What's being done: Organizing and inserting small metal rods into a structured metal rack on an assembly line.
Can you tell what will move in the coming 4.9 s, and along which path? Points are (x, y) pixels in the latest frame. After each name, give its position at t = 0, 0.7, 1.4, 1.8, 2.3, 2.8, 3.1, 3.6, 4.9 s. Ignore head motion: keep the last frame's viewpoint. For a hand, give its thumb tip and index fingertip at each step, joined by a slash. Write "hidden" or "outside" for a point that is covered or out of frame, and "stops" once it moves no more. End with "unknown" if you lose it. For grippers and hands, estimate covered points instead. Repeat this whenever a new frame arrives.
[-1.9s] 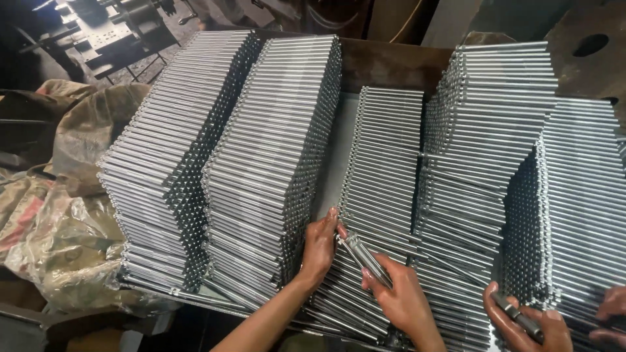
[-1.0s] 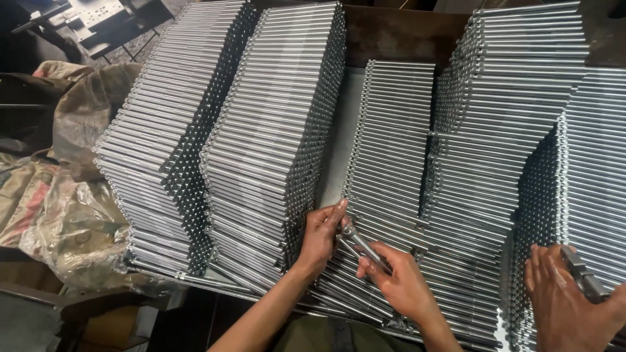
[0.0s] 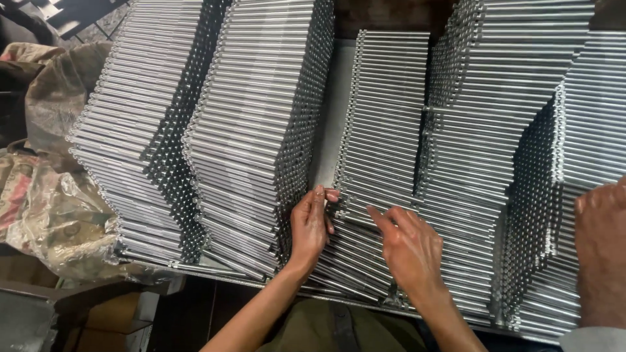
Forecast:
small cylindrical metal ring gauge: (326, 203) (326, 209) (334, 208) (325, 197) (342, 147) (349, 108) (354, 112) (357, 113) (341, 203)
left hand: (321, 187)/(337, 201) (319, 188)/(334, 208) (344, 187)/(357, 214) (345, 189)/(340, 174) (356, 148)/(345, 120) (365, 106)/(352, 85) (367, 110)/(354, 84) (365, 111)/(352, 82) (363, 201)/(365, 185)
right hand: (394, 233)/(370, 211) (379, 241)/(367, 227) (374, 237)/(361, 231) (380, 230)/(386, 201) (374, 166)/(375, 139) (382, 128)/(395, 103) (374, 117)/(423, 89) (376, 119)/(409, 87) (442, 201)/(491, 182)

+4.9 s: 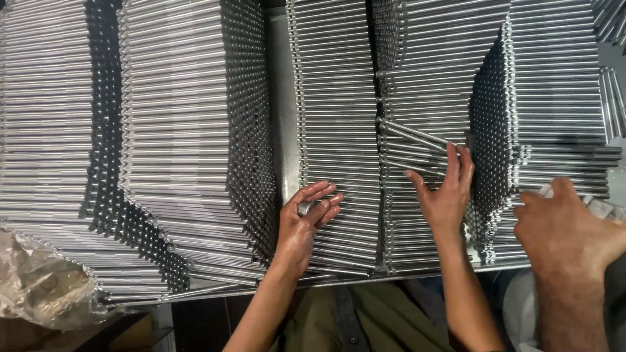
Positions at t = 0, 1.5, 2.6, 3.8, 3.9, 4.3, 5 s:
small cylindrical metal ring gauge: (306, 207) (285, 206) (284, 160) (287, 145) (286, 148) (284, 158) (280, 177)
bunch of shiny metal rods: (423, 147) (455, 127) (336, 172) (332, 155) (334, 165) (340, 173) (348, 153)
left hand: (327, 201)/(326, 182) (290, 204)/(295, 194) (261, 135)/(298, 154) (269, 125)/(292, 139) (280, 125)/(300, 150) (291, 132)/(307, 162) (277, 157)/(297, 160)
right hand: (405, 173)/(447, 145) (418, 137)/(428, 125) (324, 194)/(328, 193) (351, 178)/(343, 156) (336, 188)/(338, 180) (347, 195)/(351, 186) (365, 170)/(355, 151)

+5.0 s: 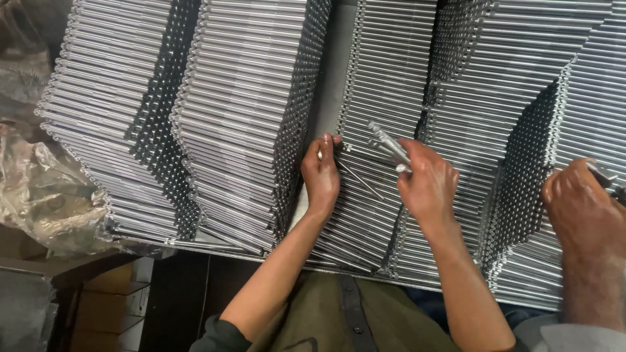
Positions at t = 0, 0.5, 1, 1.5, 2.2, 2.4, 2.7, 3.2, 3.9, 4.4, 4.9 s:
small cylindrical metal ring gauge: (321, 154) (329, 158) hidden hidden hidden (325, 168) (323, 171) hidden hidden (325, 169) (323, 172)
bunch of shiny metal rods: (391, 149) (367, 162) (369, 192) (374, 185) (380, 198) (371, 204) (367, 197) (375, 198) (364, 196) stops
left hand: (325, 134)/(341, 143) (318, 140)/(336, 152) (333, 134)/(344, 161) (321, 132)/(339, 156) (343, 146)/(350, 175) (341, 147)/(348, 174) (335, 147)/(348, 174) (340, 146)/(341, 176) (338, 154)/(347, 184) (341, 146)/(350, 169) (337, 153)/(350, 182)
right hand: (403, 170)/(399, 149) (369, 179)/(364, 173) (381, 210)/(375, 201) (399, 207)/(386, 185) (376, 213)/(368, 216) (373, 213)/(369, 219) (380, 215)/(372, 204) (366, 218)/(356, 213) (366, 212)/(358, 215) (372, 210)/(365, 212) (373, 209)/(360, 196)

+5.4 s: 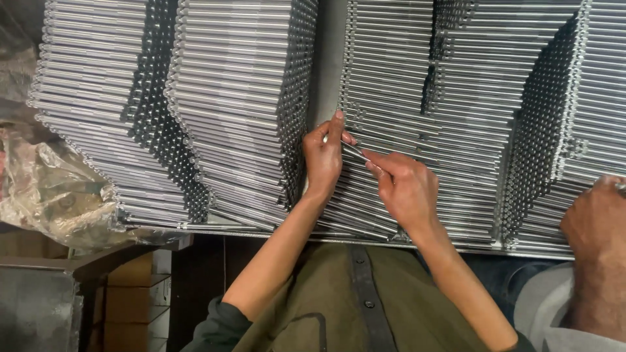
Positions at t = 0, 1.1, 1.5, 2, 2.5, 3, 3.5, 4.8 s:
small cylindrical metal ring gauge: (326, 139) (335, 109) (334, 99) (339, 90) (347, 92) (343, 94) (350, 94) (349, 125)
left hand: (342, 112)/(353, 141) (341, 106)/(338, 71) (341, 97)/(336, 62) (356, 90)/(340, 56) (359, 87)/(339, 55) (356, 89)/(334, 59) (362, 89)/(346, 54) (371, 119)/(364, 93)
right hand: (373, 166)/(362, 158) (381, 123)/(373, 96) (404, 106)/(407, 72) (396, 116)/(442, 72) (394, 24)/outside (345, 33)/outside (405, 88)/(428, 50) (491, 64)/(510, 58)

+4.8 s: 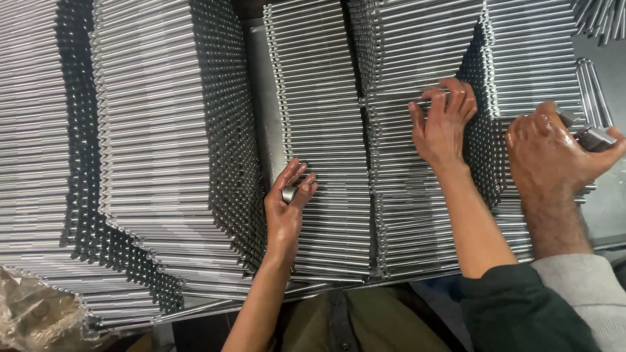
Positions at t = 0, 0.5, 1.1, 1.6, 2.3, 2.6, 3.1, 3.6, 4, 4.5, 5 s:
small cylindrical metal ring gauge: (290, 194) (295, 191) (289, 195) (276, 165) (283, 157) (279, 198) (288, 224) (279, 239) (285, 229) (288, 242) (297, 219)
bunch of shiny metal rods: hidden hidden (409, 113) (406, 103) (444, 109) (415, 107) (342, 88) (305, 6) (320, 62) (336, 198) (347, 251)
left hand: (308, 184)/(297, 159) (310, 186)/(301, 161) (305, 187)/(298, 163) (287, 157)/(268, 130) (292, 155)/(271, 123) (294, 181)/(296, 174) (286, 210)/(291, 208) (276, 213)/(295, 234) (287, 204)/(299, 220) (270, 215)/(300, 227) (295, 191)/(310, 214)
right hand: (410, 103)/(425, 95) (411, 103)/(428, 82) (399, 110)/(416, 85) (367, 134)/(362, 102) (425, 82)/(496, 50) (386, 104)/(394, 92) (318, 91)/(322, 87) (283, 14)/(289, 12) (302, 71)/(305, 64) (311, 206)/(313, 196) (325, 271)/(333, 264)

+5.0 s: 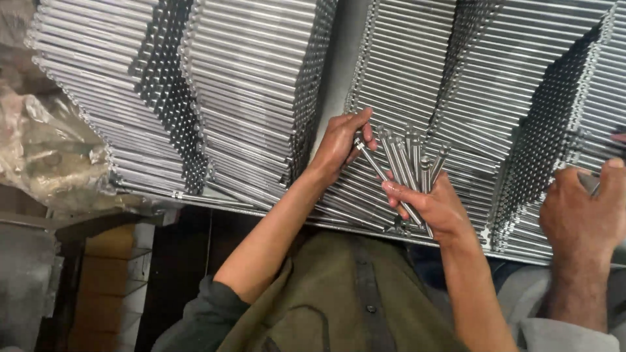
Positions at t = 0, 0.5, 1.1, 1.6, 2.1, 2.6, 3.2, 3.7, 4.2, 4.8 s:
small cylindrical metal ring gauge: (357, 138) (346, 121) hidden hidden (348, 129) (350, 136) (336, 131) (345, 138) (343, 129) (338, 126)
bunch of shiny metal rods: (409, 174) (388, 142) (384, 156) (388, 151) (415, 118) (394, 161) (391, 158) (379, 165) (388, 160) (390, 143)
left hand: (367, 108)/(371, 137) (334, 97)/(351, 115) (350, 99)/(360, 131) (341, 97)/(359, 122) (342, 109)/(355, 120) (365, 112)/(371, 144) (356, 107)/(360, 137) (360, 118)/(361, 146) (363, 102)/(364, 132) (347, 101)/(360, 118)
right hand: (380, 187)/(388, 184) (405, 153)/(397, 139) (386, 172)/(394, 166) (393, 166)/(396, 153) (381, 129)/(386, 121) (382, 180)/(379, 173) (380, 177)/(381, 177) (386, 183)/(386, 170) (380, 171)/(384, 172) (413, 159)/(397, 143)

